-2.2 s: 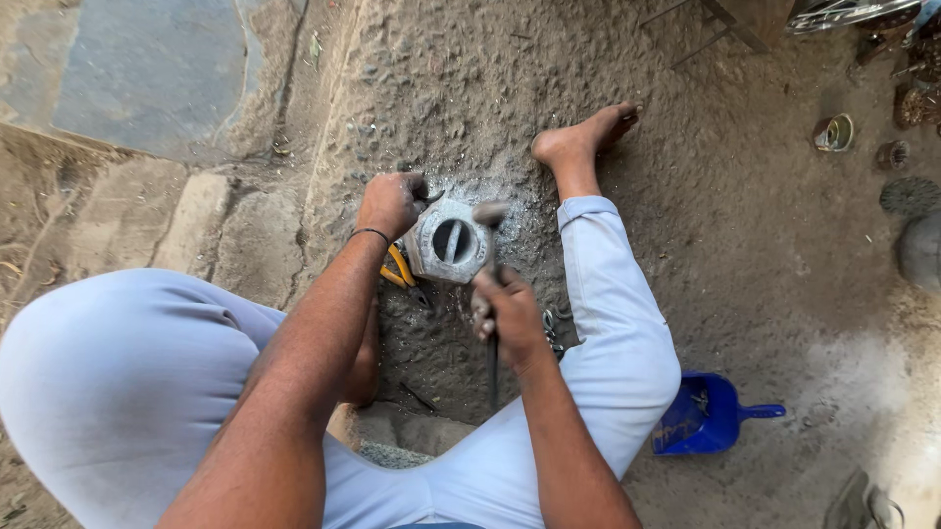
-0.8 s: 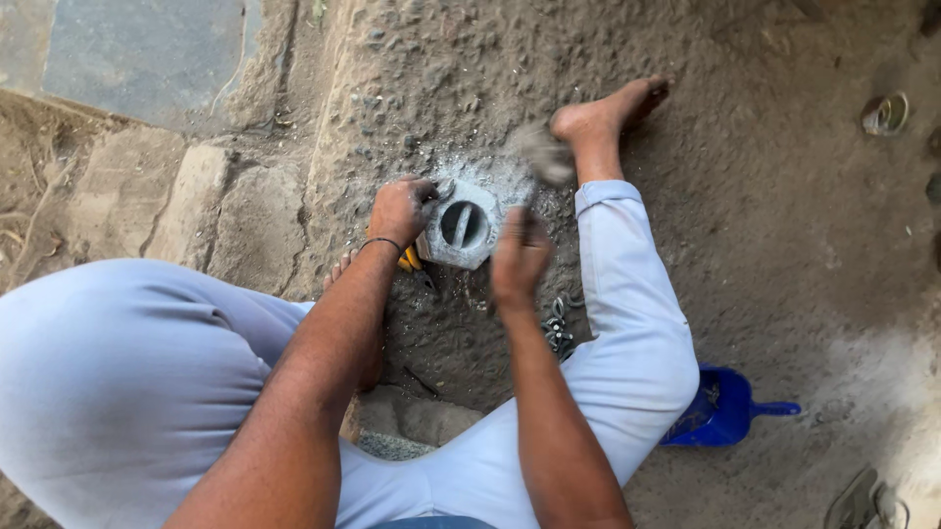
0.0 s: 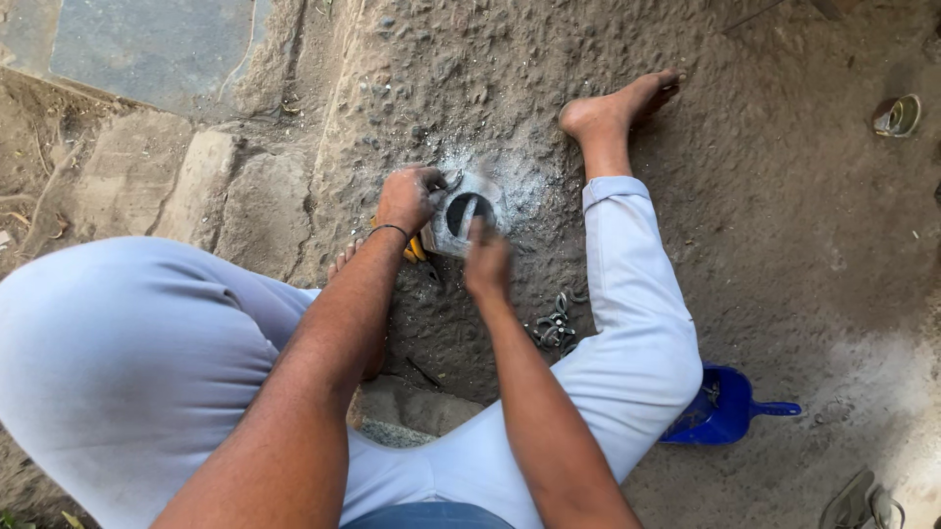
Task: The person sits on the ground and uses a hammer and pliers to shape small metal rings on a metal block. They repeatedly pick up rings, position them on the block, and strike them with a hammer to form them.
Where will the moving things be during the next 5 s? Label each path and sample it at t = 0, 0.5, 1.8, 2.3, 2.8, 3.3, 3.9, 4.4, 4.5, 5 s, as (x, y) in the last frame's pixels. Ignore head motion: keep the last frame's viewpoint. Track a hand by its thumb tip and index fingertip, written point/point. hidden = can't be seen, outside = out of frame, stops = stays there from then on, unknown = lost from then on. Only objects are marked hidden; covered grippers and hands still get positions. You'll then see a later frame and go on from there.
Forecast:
ball-peen hammer: (484, 220) (506, 228) (506, 205) (502, 210) (474, 228) (495, 206) (503, 199) (493, 207) (525, 195) (515, 200)
right hand: (480, 219)/(470, 247) (492, 216)/(481, 243) (498, 216)/(492, 245) (490, 220)/(488, 247) (460, 235)/(464, 255) (480, 219)/(481, 248) (490, 217)/(487, 243) (482, 219)/(482, 246) (503, 219)/(498, 245) (497, 217)/(495, 242)

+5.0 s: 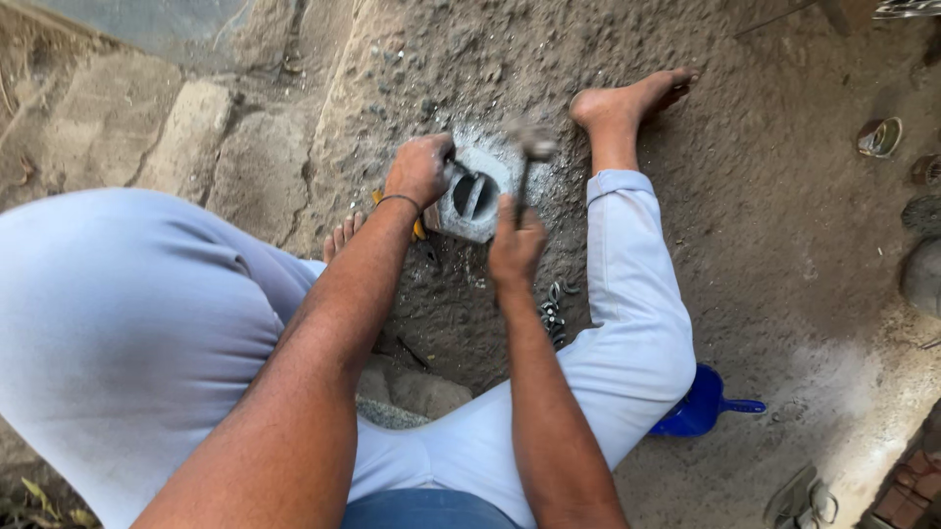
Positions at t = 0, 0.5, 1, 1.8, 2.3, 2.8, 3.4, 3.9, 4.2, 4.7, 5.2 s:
ball-peen hammer: (525, 185) (479, 204) (481, 202) (478, 203) (486, 199) (486, 198) (508, 195) (475, 210) (499, 191) (493, 198) (486, 201)
right hand: (505, 201)/(500, 226) (468, 210)/(472, 232) (479, 210)/(476, 229) (473, 212)/(472, 237) (475, 209)/(475, 238) (477, 209)/(471, 230) (493, 207)/(489, 231) (461, 220)/(467, 236) (484, 203)/(484, 225) (484, 213)/(481, 237) (476, 212)/(475, 233)

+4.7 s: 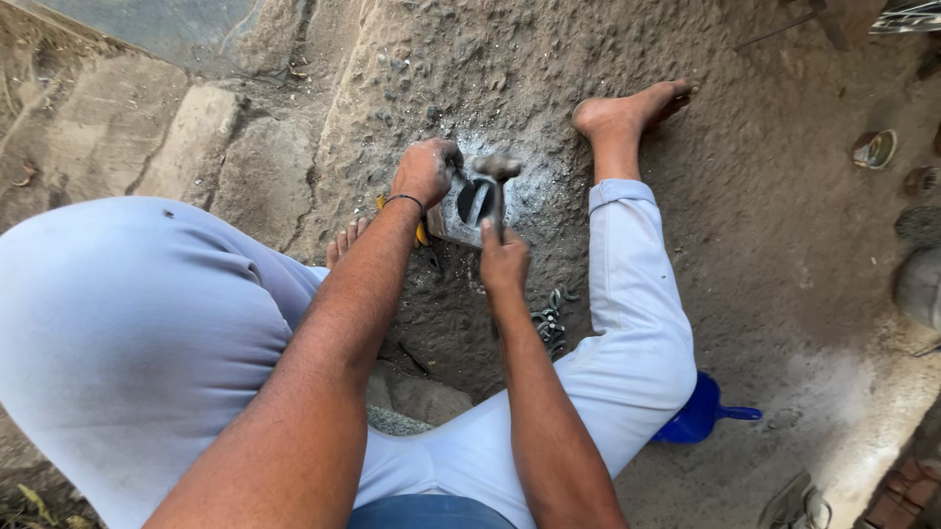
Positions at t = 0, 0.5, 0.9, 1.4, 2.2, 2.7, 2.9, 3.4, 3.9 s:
ball-peen hammer: (497, 206) (490, 209) (483, 216) (535, 192) (486, 216) (444, 252) (428, 269) hidden hidden
small metal ring: (463, 178) (461, 175) (460, 172) (463, 175) (458, 172) (456, 182) (455, 186) (515, 203) hidden
left hand: (450, 166)/(462, 163) (449, 165)/(462, 161) (447, 162)/(458, 155) (456, 163)/(462, 158) (453, 159)/(459, 154) (455, 149)/(461, 139) (472, 185)/(468, 173) (510, 215)/(505, 199) (411, 73)/(378, 31)
right hand: (488, 220)/(485, 244) (480, 219)/(478, 240) (474, 223)/(476, 243) (513, 207)/(505, 230) (471, 228)/(476, 247) (448, 279)/(467, 271) (451, 246)/(464, 246) (509, 202)/(513, 207) (494, 201)/(487, 209)

